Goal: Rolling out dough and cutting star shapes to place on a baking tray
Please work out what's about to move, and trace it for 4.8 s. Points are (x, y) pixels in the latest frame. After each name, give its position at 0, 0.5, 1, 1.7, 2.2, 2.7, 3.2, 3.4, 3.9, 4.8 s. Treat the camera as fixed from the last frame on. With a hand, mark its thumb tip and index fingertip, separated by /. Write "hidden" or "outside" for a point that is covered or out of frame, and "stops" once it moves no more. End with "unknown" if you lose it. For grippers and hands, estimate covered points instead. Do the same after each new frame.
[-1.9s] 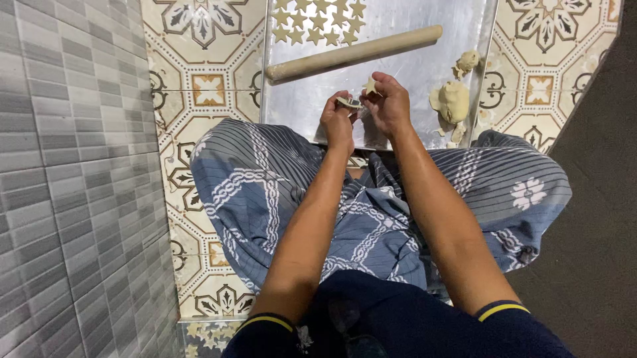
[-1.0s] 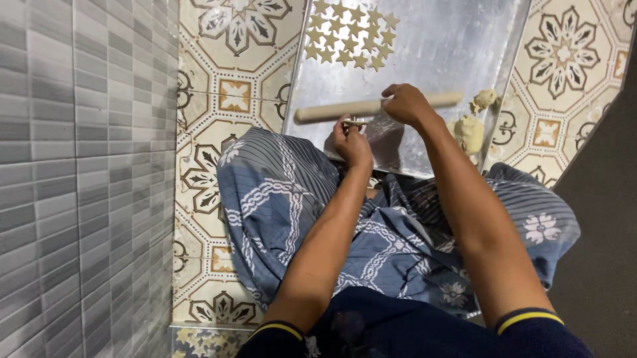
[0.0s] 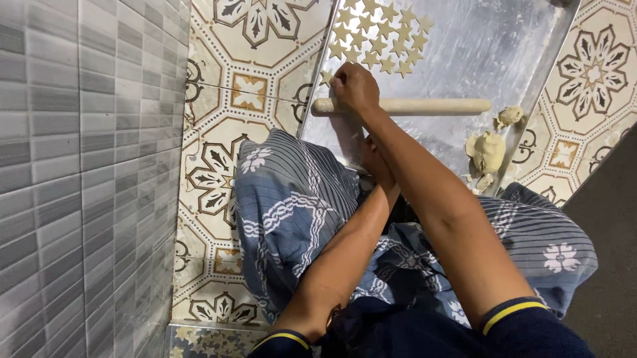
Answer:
metal star cutter: hidden hidden hidden hidden hidden hidden (395, 149) (395, 158) (398, 164) (396, 173)
leftover dough scrap: hidden hidden hidden hidden hidden hidden (399, 151) (402, 163) (408, 173) (406, 184)
left hand: (377, 140)/(379, 135) (378, 138)/(382, 136) (374, 136)/(377, 132) (299, 169)/(301, 161) (350, 150)/(346, 141) (387, 141)/(378, 132) (399, 160)/(396, 154) (398, 168)/(395, 159) (401, 177)/(398, 168) (400, 178)/(396, 178)
right hand: (335, 81)/(340, 81) (337, 74)/(339, 75) (344, 64)/(343, 65) (336, 76)/(338, 77) (336, 80)/(338, 74) (339, 81)/(343, 76) (418, 153)/(416, 148) (407, 172)/(409, 164) (418, 176)/(418, 173) (419, 187)/(416, 179)

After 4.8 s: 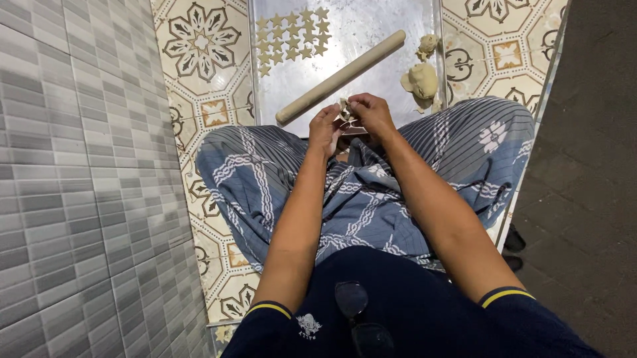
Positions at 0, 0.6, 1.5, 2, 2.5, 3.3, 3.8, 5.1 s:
metal star cutter: (346, 111) (344, 111) (352, 105) (357, 111) (362, 116) stops
leftover dough scrap: (344, 106) (340, 107) (332, 98) (334, 102) (336, 106) (337, 103) (338, 101) (342, 99)
small dough lump: (429, 45) (429, 45) (429, 45) (429, 45) (429, 45) (394, 44) (344, 92) hidden
left hand: (336, 103)/(337, 107) (333, 105)/(333, 104) (319, 96)/(318, 94) (332, 93)/(325, 94) (336, 98)/(329, 91) (315, 82)/(328, 91) (339, 97)/(338, 93) (340, 104)/(337, 99)
right hand: (353, 103)/(350, 99) (358, 107)/(348, 102) (356, 97)/(355, 92) (356, 106)/(360, 97) (375, 64)/(371, 58) (388, 43)/(396, 45) (341, 94)/(344, 90) (343, 102)/(345, 93)

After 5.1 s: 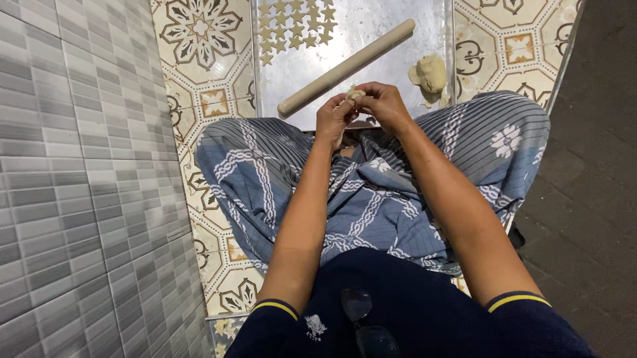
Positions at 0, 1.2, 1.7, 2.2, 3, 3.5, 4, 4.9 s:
leftover dough scrap: (353, 96) (351, 104) (329, 103) (336, 110) (336, 113) (346, 101) (347, 97) (337, 99)
left hand: (351, 101)/(347, 97) (343, 106)/(338, 99) (326, 102)/(324, 92) (332, 102)/(329, 93) (317, 88)/(333, 89) (345, 95)/(330, 77) (347, 93)/(342, 94) (339, 97)/(336, 93)
right hand: (355, 100)/(356, 91) (354, 111)/(352, 97) (404, 93)/(391, 81) (429, 94)/(428, 89) (376, 93)/(374, 83) (346, 107)/(346, 104) (351, 103)/(351, 99) (347, 144)/(347, 142)

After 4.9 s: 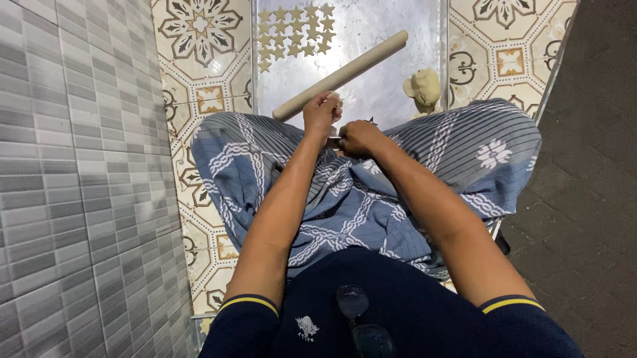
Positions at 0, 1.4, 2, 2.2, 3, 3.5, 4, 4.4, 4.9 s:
leftover dough scrap: (333, 99) (345, 97) (344, 99) (345, 93) (360, 52) (361, 42) (354, 38) (354, 44) (354, 49)
left hand: (335, 97)/(332, 94) (349, 99)/(349, 94) (343, 95)/(344, 97) (347, 95)/(350, 91) (356, 42)/(359, 51) (361, 38)/(367, 34) (354, 35)/(359, 36) (355, 38)/(361, 44) (356, 47)/(363, 45)
right hand: (342, 145)/(343, 142) (350, 97)/(353, 96) (341, 103)/(346, 94) (348, 97)/(350, 95) (352, 61)/(359, 41) (361, 43)/(365, 31) (352, 43)/(358, 28) (355, 47)/(358, 46) (357, 49)/(359, 42)

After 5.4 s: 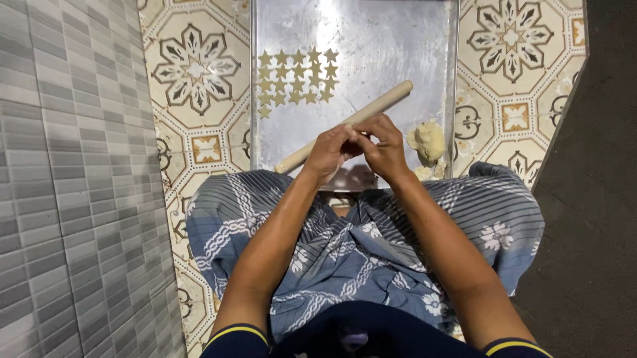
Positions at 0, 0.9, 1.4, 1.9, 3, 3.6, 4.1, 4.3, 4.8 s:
left hand: (355, 129)/(360, 133) (351, 129)/(358, 129) (345, 124)/(351, 123) (346, 128)/(349, 122) (353, 133)/(361, 125) (354, 125)/(355, 121) (349, 124)/(352, 122) (350, 125)/(352, 123) (352, 129)/(351, 112)
right hand: (349, 134)/(352, 126) (351, 132)/(352, 126) (343, 134)/(349, 126) (351, 129)/(353, 125) (351, 141)/(353, 127) (358, 126)/(358, 122) (354, 128)/(361, 125) (354, 128)/(354, 127) (359, 125)/(356, 121)

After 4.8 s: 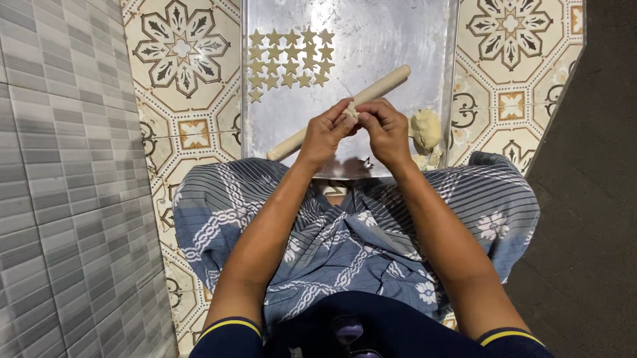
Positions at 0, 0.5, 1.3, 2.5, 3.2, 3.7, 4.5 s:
leftover dough scrap: (351, 111) (353, 117) (353, 115) (356, 121) (351, 120) (357, 121) (360, 130)
left hand: (351, 118)/(350, 100) (351, 115)/(347, 110) (355, 115)/(356, 110) (353, 118)/(358, 110) (348, 113)/(350, 115) (360, 120)/(367, 109) (361, 124)/(370, 120)
right hand: (359, 114)/(355, 109) (356, 124)/(359, 108) (352, 123)/(356, 112) (349, 125)/(359, 106) (346, 125)/(350, 117) (356, 123)/(360, 114) (347, 140)/(349, 120)

